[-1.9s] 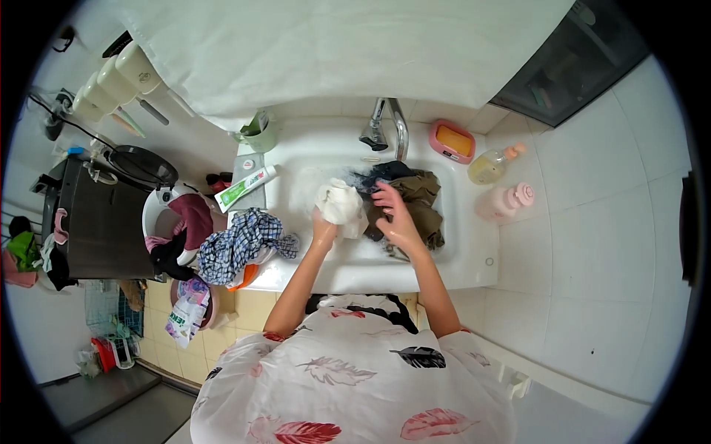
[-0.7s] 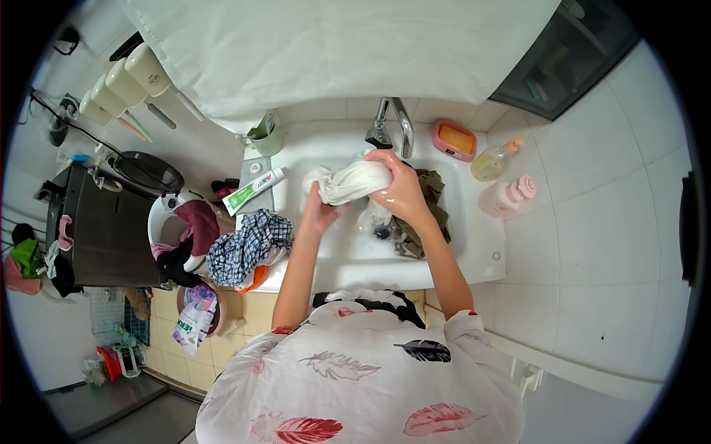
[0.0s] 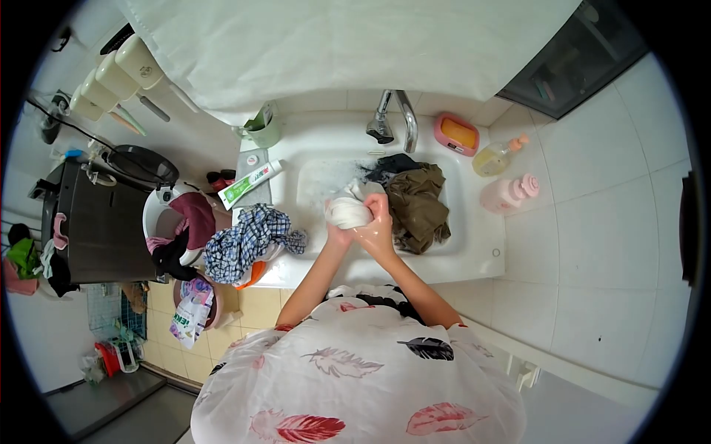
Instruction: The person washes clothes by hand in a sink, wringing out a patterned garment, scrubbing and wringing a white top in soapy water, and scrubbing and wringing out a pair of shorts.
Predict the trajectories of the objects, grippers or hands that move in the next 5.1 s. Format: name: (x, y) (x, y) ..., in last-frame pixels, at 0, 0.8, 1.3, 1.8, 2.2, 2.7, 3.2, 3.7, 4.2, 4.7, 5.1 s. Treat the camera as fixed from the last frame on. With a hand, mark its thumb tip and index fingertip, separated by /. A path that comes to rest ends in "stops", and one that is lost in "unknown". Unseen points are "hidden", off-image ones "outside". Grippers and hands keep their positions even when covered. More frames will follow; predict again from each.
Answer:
white top: (350, 209) (356, 196) (349, 195) (357, 199) (357, 205) (356, 215) (361, 213) (358, 231) (349, 222) (342, 222) (348, 232)
left hand: (329, 198)/(348, 193) (347, 189)/(351, 190) (351, 194)/(361, 184) (348, 192)/(373, 191) (356, 196)/(369, 199) (364, 211)/(376, 218) (379, 226)/(377, 226) (379, 228)/(377, 234) (340, 206)/(371, 218) (341, 210)/(366, 221) (364, 230)/(365, 235)
right hand: (350, 218)/(365, 202) (373, 235)/(393, 199) (363, 226)/(380, 199) (371, 247)/(357, 226) (370, 222)/(360, 217) (373, 180)/(358, 175) (357, 181)/(362, 178) (359, 188)/(368, 188) (398, 178)/(361, 177) (355, 182)/(350, 179) (358, 191)/(364, 189)

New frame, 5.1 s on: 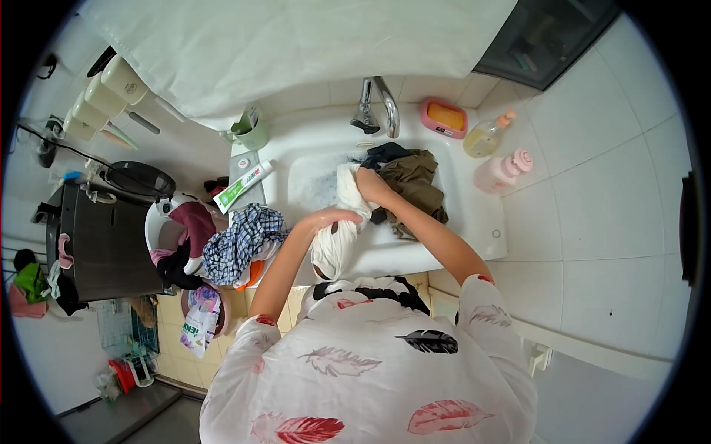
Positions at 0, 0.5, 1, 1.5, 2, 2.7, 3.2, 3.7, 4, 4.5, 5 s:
white top: (341, 224) (345, 221) (345, 225) (343, 231) (337, 174) (320, 185) (318, 188) (274, 192) (208, 213) (222, 238) (231, 244)
left hand: (356, 220)/(358, 225) (355, 217)/(356, 220) (364, 217)/(365, 223) (359, 222)/(353, 219) (351, 190)/(349, 181) (332, 188)/(332, 180) (321, 184)/(317, 171) (286, 193)/(275, 181) (220, 211)/(208, 206) (227, 249)/(214, 241) (218, 263)/(219, 249)
right hand: (347, 182)/(354, 180) (359, 188)/(350, 189) (354, 192)/(354, 185) (351, 190)/(364, 177) (344, 203)/(357, 196) (354, 195)/(348, 201) (365, 201)/(348, 195) (339, 177)/(320, 183) (268, 190)/(257, 180) (268, 222)/(243, 197) (266, 226)/(250, 206)

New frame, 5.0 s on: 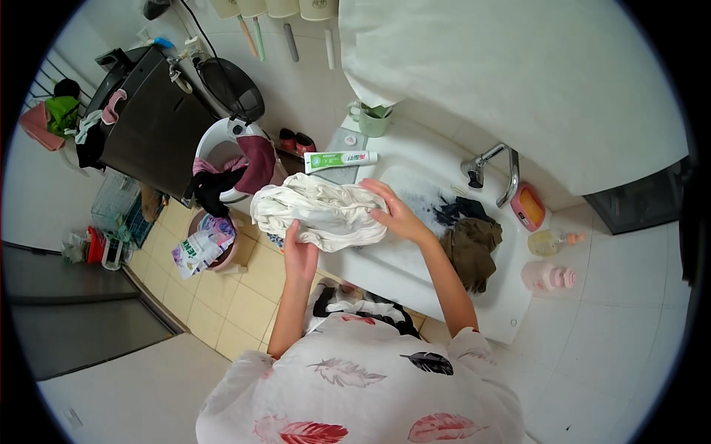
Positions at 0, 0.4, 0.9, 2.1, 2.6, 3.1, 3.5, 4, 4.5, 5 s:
white top: (320, 212) (321, 213) (322, 214) (321, 211) (321, 207) (338, 177) (343, 166) (347, 173) stops
green and white toothpaste tube: (340, 160) (340, 160) (341, 156) (357, 144) (362, 136) (369, 137) stops
right hand: (368, 218)/(361, 190) (362, 182)/(357, 176) (363, 175)/(353, 167) (366, 148)/(363, 133) (368, 150)/(369, 133) (382, 202)/(381, 178) (374, 179)/(376, 170) (416, 216)/(423, 206) (436, 254)/(445, 241) (442, 261)/(452, 260)

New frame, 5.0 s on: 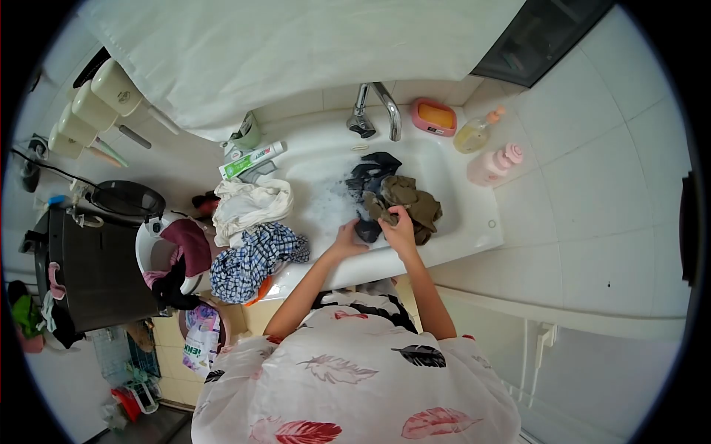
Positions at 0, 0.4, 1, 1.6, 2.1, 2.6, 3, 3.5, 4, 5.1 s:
olive-brown shorts: (408, 206) (398, 207) (369, 207) (378, 215) (371, 227) (377, 235) (381, 228) (378, 215) (370, 218) (363, 211)
left hand: (367, 245)/(360, 222) (373, 229)/(361, 203) (354, 222)/(353, 193) (359, 210)/(353, 197) (350, 219)/(348, 220) (345, 215)/(343, 210) (344, 211)/(327, 206) (347, 215)/(342, 217) (325, 210)/(321, 208) (360, 219)/(341, 190)
right hand: (380, 221)/(389, 213) (352, 221)/(358, 207) (373, 215)/(384, 193) (355, 205)/(365, 193) (368, 205)/(372, 198) (367, 210)/(373, 203) (370, 190)/(385, 183) (392, 195)/(392, 190) (390, 190)/(389, 180) (362, 216)/(370, 193)

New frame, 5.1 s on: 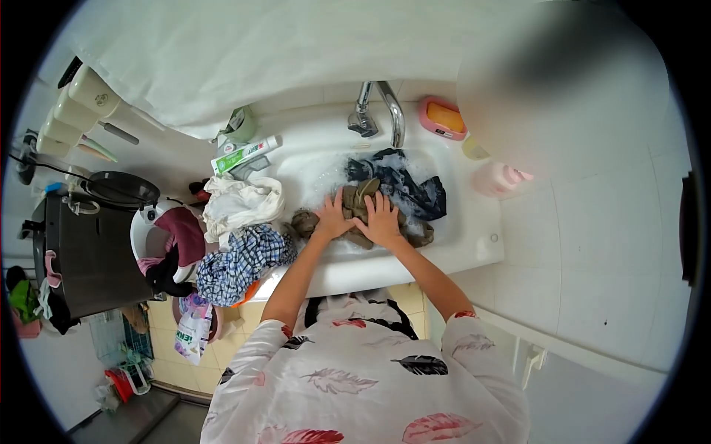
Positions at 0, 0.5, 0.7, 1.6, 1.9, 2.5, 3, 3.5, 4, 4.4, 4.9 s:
olive-brown shorts: (359, 216) (359, 227) (359, 228) (352, 211) (358, 211) (350, 197) (352, 213) (350, 202) (372, 218) (364, 211) (358, 216)
left hand: (355, 223)/(338, 190) (352, 224)/(350, 214) (349, 224)/(349, 214) (333, 198)/(325, 186) (323, 190)/(316, 174) (313, 185)/(305, 153) (331, 202)/(319, 185) (338, 203)/(319, 177) (334, 199)/(331, 189) (328, 193)/(316, 170) (332, 202)/(319, 197)
right hand: (357, 220)/(368, 197) (363, 205)/(366, 190) (365, 199)/(368, 197) (370, 211)/(381, 195) (387, 199)/(397, 183) (396, 183)/(410, 162) (363, 207)/(371, 186) (342, 208)/(362, 180) (357, 191)/(361, 181) (360, 195)/(370, 185) (374, 210)/(377, 194)

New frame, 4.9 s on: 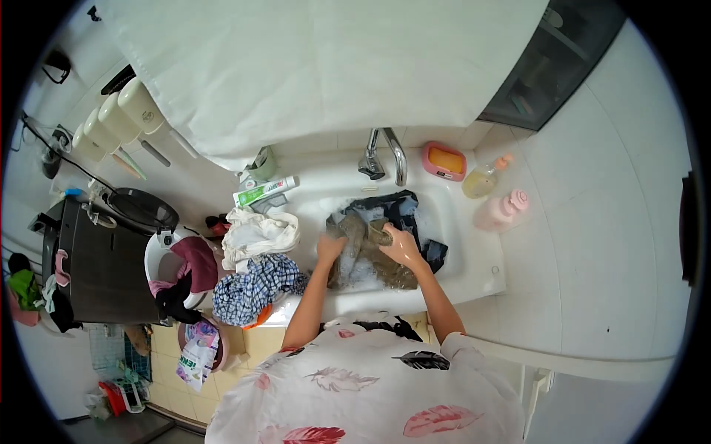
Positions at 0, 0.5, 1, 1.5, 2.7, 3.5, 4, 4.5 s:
olive-brown shorts: (367, 251) (369, 241) (376, 223) (391, 222) (367, 237) (366, 240) (359, 246) (361, 244)
curved chrome faucet spout: (398, 150) (398, 150) (402, 139) (415, 135) (423, 132) stops
chrome faucet lever: (369, 169) (369, 169) (369, 169) (369, 169) (375, 165) (386, 171) stops
left hand: (343, 239)/(331, 235) (342, 223)/(323, 212) (340, 212)/(317, 199) (363, 210)/(340, 193) (348, 232)/(327, 217) (340, 238)/(321, 220) (356, 250)/(342, 223) (350, 256)/(344, 256)
right hand: (381, 244)/(384, 229) (387, 220)/(390, 187) (401, 185)/(406, 160) (418, 181)/(422, 149) (369, 168)/(377, 170) (369, 233)/(381, 209) (361, 258)/(377, 236) (369, 239)/(378, 230)

